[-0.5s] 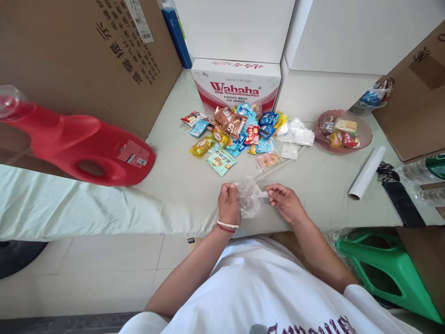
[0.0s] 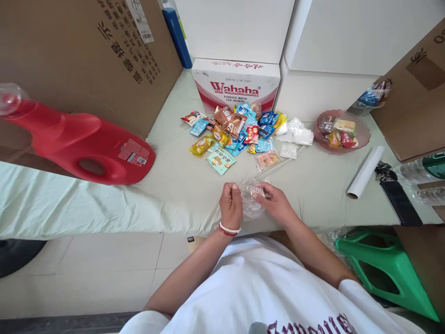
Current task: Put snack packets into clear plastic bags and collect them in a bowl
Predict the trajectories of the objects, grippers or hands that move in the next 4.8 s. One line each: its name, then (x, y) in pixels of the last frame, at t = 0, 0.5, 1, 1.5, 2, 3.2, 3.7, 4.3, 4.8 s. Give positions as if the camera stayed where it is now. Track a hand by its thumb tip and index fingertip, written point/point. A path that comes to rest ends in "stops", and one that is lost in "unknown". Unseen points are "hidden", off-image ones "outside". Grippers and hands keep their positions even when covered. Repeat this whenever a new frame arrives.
clear plastic bag: (251, 199) (254, 196) (251, 199) (257, 200) (249, 202) (246, 196) (264, 201) (263, 195) (260, 195)
left hand: (234, 183)/(236, 193) (243, 186)/(242, 192) (233, 181)/(246, 184) (237, 186)/(252, 185) (221, 194)/(221, 188) (213, 199)/(197, 191) (250, 187)/(249, 170) (247, 189)/(241, 172) (246, 189)/(241, 172)
right hand: (259, 189)/(258, 192) (275, 192)/(275, 193) (255, 197)/(257, 198) (277, 192)/(276, 177) (267, 178)/(270, 176) (273, 186)/(269, 177) (290, 214)/(281, 199) (263, 137)/(267, 130) (260, 117)/(268, 114)

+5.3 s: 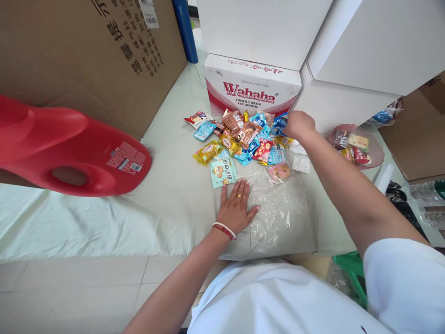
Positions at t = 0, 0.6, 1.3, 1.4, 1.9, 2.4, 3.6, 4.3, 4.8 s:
clear plastic bag: (271, 213) (274, 221) (271, 224) (270, 222) (269, 217) (267, 213) (271, 200) (263, 205) (277, 201)
dark blue snack packet: (273, 154) (270, 203) (263, 208) (264, 207) (271, 206) (271, 206) (272, 203) (263, 205) (273, 202)
left hand: (258, 206)/(251, 184) (249, 200)/(248, 183) (243, 213)/(245, 194) (242, 213)/(243, 193) (235, 225)/(251, 212) (230, 237)/(241, 219) (266, 211)/(276, 202) (232, 195)/(230, 195) (270, 203)/(275, 204)

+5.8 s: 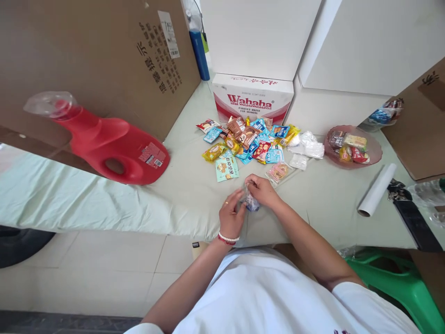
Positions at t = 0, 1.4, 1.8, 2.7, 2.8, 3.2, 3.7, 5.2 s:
clear plastic bag: (251, 199) (273, 188) (295, 178) (348, 154) stops
dark blue snack packet: (252, 200) (273, 188) (295, 178) (348, 154) stops
clear plastic bag: (299, 161) (299, 161) (299, 161) (296, 161) (297, 161) (294, 162) (289, 190) (272, 201)
left hand: (244, 202)/(245, 195) (263, 192)/(266, 197) (226, 206)/(221, 206) (218, 216)/(218, 218) (217, 215)/(218, 218) (244, 214)/(245, 218) (263, 200)/(261, 203) (264, 195)/(263, 207)
right hand: (248, 186)/(246, 186) (281, 193)/(278, 186) unknown

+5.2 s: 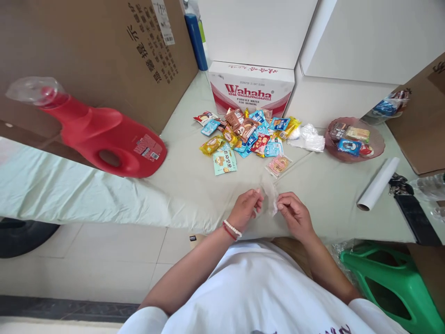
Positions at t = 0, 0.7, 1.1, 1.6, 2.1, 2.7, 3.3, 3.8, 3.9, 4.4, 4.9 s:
clear plastic bag: (269, 194) (265, 185) (263, 195) (260, 196) (260, 190) (267, 196) (260, 200) (239, 195) (238, 196) (247, 190) (258, 176)
left hand: (260, 189)/(260, 201) (252, 189)/(249, 194) (258, 195)/(252, 188) (248, 180)/(244, 186) (252, 195)/(247, 191) (242, 184)/(234, 188) (231, 188)/(238, 191) (240, 193)/(238, 194) (238, 194)/(235, 194) (220, 177)/(214, 179) (234, 176)/(227, 181)
right hand: (279, 206)/(277, 209) (279, 193)/(279, 198) (279, 203)/(278, 206) (287, 199)/(284, 201) (284, 191)/(285, 193) (300, 204)/(304, 205) (244, 197)/(240, 187) (241, 194)/(240, 190) (243, 191)/(243, 191) (279, 173)/(284, 177) (285, 167)/(289, 173)

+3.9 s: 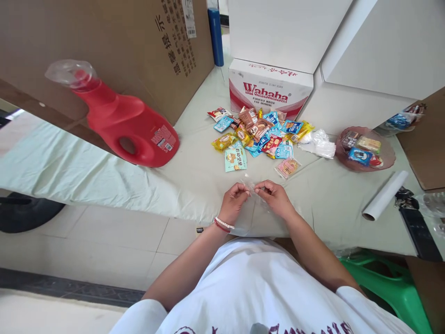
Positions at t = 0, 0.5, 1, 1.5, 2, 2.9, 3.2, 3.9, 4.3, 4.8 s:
clear plastic bag: (252, 194) (261, 190) (269, 178) (282, 174) (276, 182) (269, 188) (278, 197) (274, 198) (273, 194) (274, 203)
brown snack packet: (260, 130) (260, 130) (260, 130) (260, 130) (260, 130) (260, 130) (260, 130) (263, 126) (269, 184) (275, 188)
left hand: (251, 192)/(247, 192) (233, 174)/(227, 175) (247, 175)/(238, 179) (258, 174)/(248, 181) (267, 184)/(257, 193) (253, 196)/(254, 182) (253, 198)/(254, 182) (258, 203)/(254, 181) stops
right hand: (255, 189)/(254, 190) (293, 175)/(296, 180) (297, 170)/(299, 176) (331, 165)/(324, 170) (287, 183)/(287, 182) (287, 194)/(285, 189) (312, 196)/(311, 194) (267, 127)/(267, 123) (270, 204)/(258, 187) (280, 200)/(272, 187)

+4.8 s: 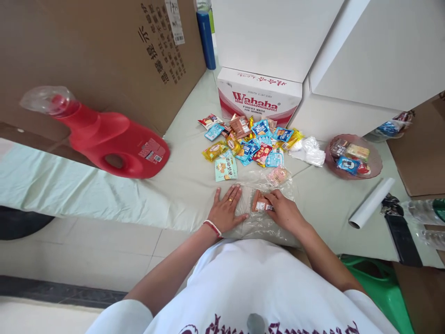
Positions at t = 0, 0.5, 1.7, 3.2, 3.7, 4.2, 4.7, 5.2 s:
clear plastic bag: (263, 213) (260, 212) (267, 208) (258, 195) (261, 196) (260, 199) (260, 203) (271, 202)
brown snack packet: (262, 201) (260, 204) (260, 204) (260, 204) (262, 200) (259, 199) (261, 203) (273, 203)
left hand: (248, 215)/(242, 189) (227, 209)/(231, 195) (251, 210)/(271, 204) (216, 196)/(218, 190) (255, 205)/(266, 199) (241, 198)/(245, 189) (237, 203)/(234, 197) (262, 207)/(269, 202)
right hand: (268, 210)/(261, 197) (281, 237)/(275, 227) (260, 210)/(255, 203) (283, 187)/(280, 187) (264, 181)/(263, 183) (263, 211)/(251, 212) (260, 218)/(251, 210) (277, 205)/(271, 198)

